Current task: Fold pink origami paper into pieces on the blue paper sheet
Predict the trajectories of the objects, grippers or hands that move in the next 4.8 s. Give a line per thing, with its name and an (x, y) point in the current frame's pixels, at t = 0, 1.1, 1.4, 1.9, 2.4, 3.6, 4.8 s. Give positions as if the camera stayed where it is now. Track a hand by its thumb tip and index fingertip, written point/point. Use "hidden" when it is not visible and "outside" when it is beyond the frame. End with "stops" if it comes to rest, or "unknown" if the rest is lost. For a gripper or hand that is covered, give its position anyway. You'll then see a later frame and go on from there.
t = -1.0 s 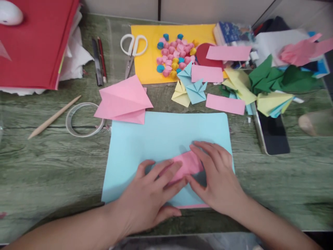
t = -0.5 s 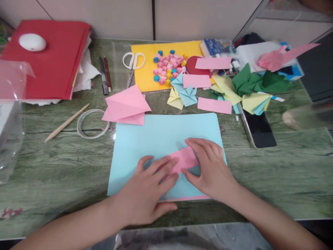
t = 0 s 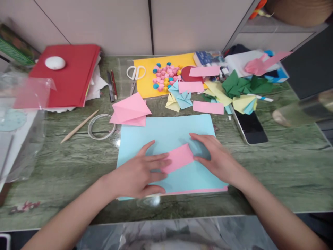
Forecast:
pink origami paper: (176, 159) (176, 162) (182, 138) (177, 154) (179, 158) (176, 148) (177, 165)
left hand: (164, 193)/(168, 180) (162, 163)/(166, 157) (151, 137)/(156, 124) (177, 166)/(175, 147) (175, 161)/(174, 145) (172, 159)/(172, 156) (177, 168)/(180, 164)
right hand: (197, 155)/(191, 137) (187, 162)/(186, 155) (191, 144)/(192, 144) (184, 156)/(182, 163) (191, 157)/(189, 140) (190, 153)/(189, 152) (184, 164)/(181, 163)

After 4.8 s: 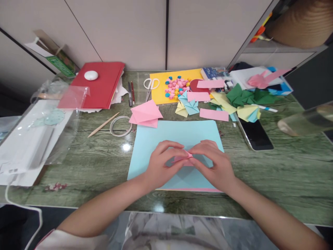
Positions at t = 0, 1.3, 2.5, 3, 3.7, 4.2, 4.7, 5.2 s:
pink origami paper: (186, 158) (187, 157) (185, 161) (186, 161) (189, 159) (191, 154) stops
left hand: (186, 160)/(188, 157) (186, 160)/(187, 160) (188, 163)/(189, 156) (188, 161)/(187, 157) (186, 159)/(185, 147) (187, 159)/(183, 149) (188, 158)/(182, 153) (188, 159)/(182, 153)
right hand: (191, 159)/(189, 156) (192, 159)/(188, 157) (190, 162)/(190, 161) (189, 159)/(189, 158) (192, 152)/(190, 143) (190, 155)/(190, 142) (192, 154)/(193, 144) (194, 153)/(195, 147)

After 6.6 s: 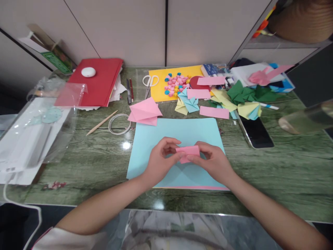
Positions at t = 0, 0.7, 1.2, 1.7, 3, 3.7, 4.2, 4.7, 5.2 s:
pink origami paper: (187, 153) (187, 153) (190, 153) (189, 153) (185, 152) (187, 146) (181, 151) stops
left hand: (185, 153)/(179, 145) (182, 150)/(180, 153) (183, 152)/(183, 153) (179, 145)/(183, 149) (185, 152)/(180, 153) (185, 152)/(181, 145) (183, 150)/(182, 147) (181, 147)/(180, 139) (180, 147)/(180, 139)
right hand: (187, 156)/(193, 161) (187, 157)/(193, 162) (187, 156)/(192, 159) (188, 155)/(193, 158) (188, 154)/(199, 161) (191, 151)/(204, 157) (190, 153)/(197, 164) (189, 154)/(190, 158) (190, 153)/(187, 144)

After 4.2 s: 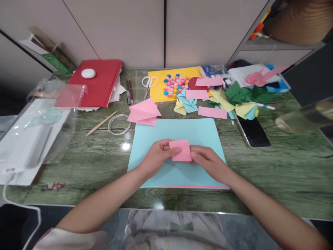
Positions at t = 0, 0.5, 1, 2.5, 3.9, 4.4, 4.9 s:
pink origami paper: (180, 151) (178, 147) (179, 148) (186, 158) (186, 159) (186, 157) (190, 155)
left hand: (182, 149)/(181, 147) (179, 146)/(179, 138) (179, 146)/(179, 139) (188, 159)/(188, 149) (187, 159)/(187, 150) (187, 156)/(186, 148) (186, 156)/(183, 147)
right hand: (189, 152)/(195, 163) (188, 153)/(188, 157) (188, 152)/(186, 144) (187, 151)/(190, 150) (191, 148)/(197, 157) (188, 152)/(193, 158) (191, 147)/(195, 153)

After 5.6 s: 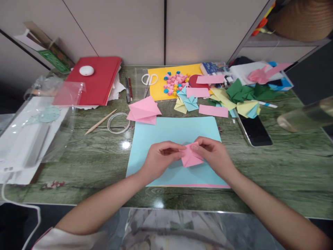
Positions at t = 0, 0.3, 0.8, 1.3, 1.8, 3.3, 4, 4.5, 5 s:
pink origami paper: (191, 155) (191, 154) (192, 154) (191, 150) stops
left hand: (186, 155)/(185, 151) (183, 154)/(186, 153) (185, 156)/(187, 149) (186, 159)/(188, 146) (185, 160)/(188, 145) (186, 159)/(189, 143) (188, 159)/(189, 144) (187, 159)/(188, 143) (187, 159)/(190, 146)
right hand: (191, 146)/(196, 153) (191, 146)/(196, 152) (197, 143)/(198, 152) (191, 147)/(196, 153) (189, 151)/(187, 150) (189, 149)/(188, 149) (189, 149)/(188, 149) (189, 149)/(188, 150) (187, 152)/(186, 151)

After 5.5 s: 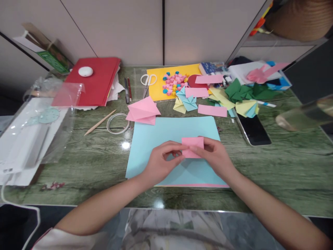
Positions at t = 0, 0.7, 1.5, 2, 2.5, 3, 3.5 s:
pink origami paper: (193, 147) (191, 149) (187, 148) (184, 151) (186, 158) (186, 148) (187, 149)
left hand: (186, 158)/(189, 149) (183, 157)/(186, 148) (180, 149)/(174, 142) (182, 151)/(182, 145) (186, 161)/(182, 153) (180, 150)/(177, 145) (180, 149)/(178, 147)
right hand: (190, 148)/(188, 146) (191, 146)/(198, 153) (192, 147)/(195, 152) (188, 149)/(193, 155) (189, 156)/(195, 162) (194, 146)/(196, 152) (196, 145)/(196, 151)

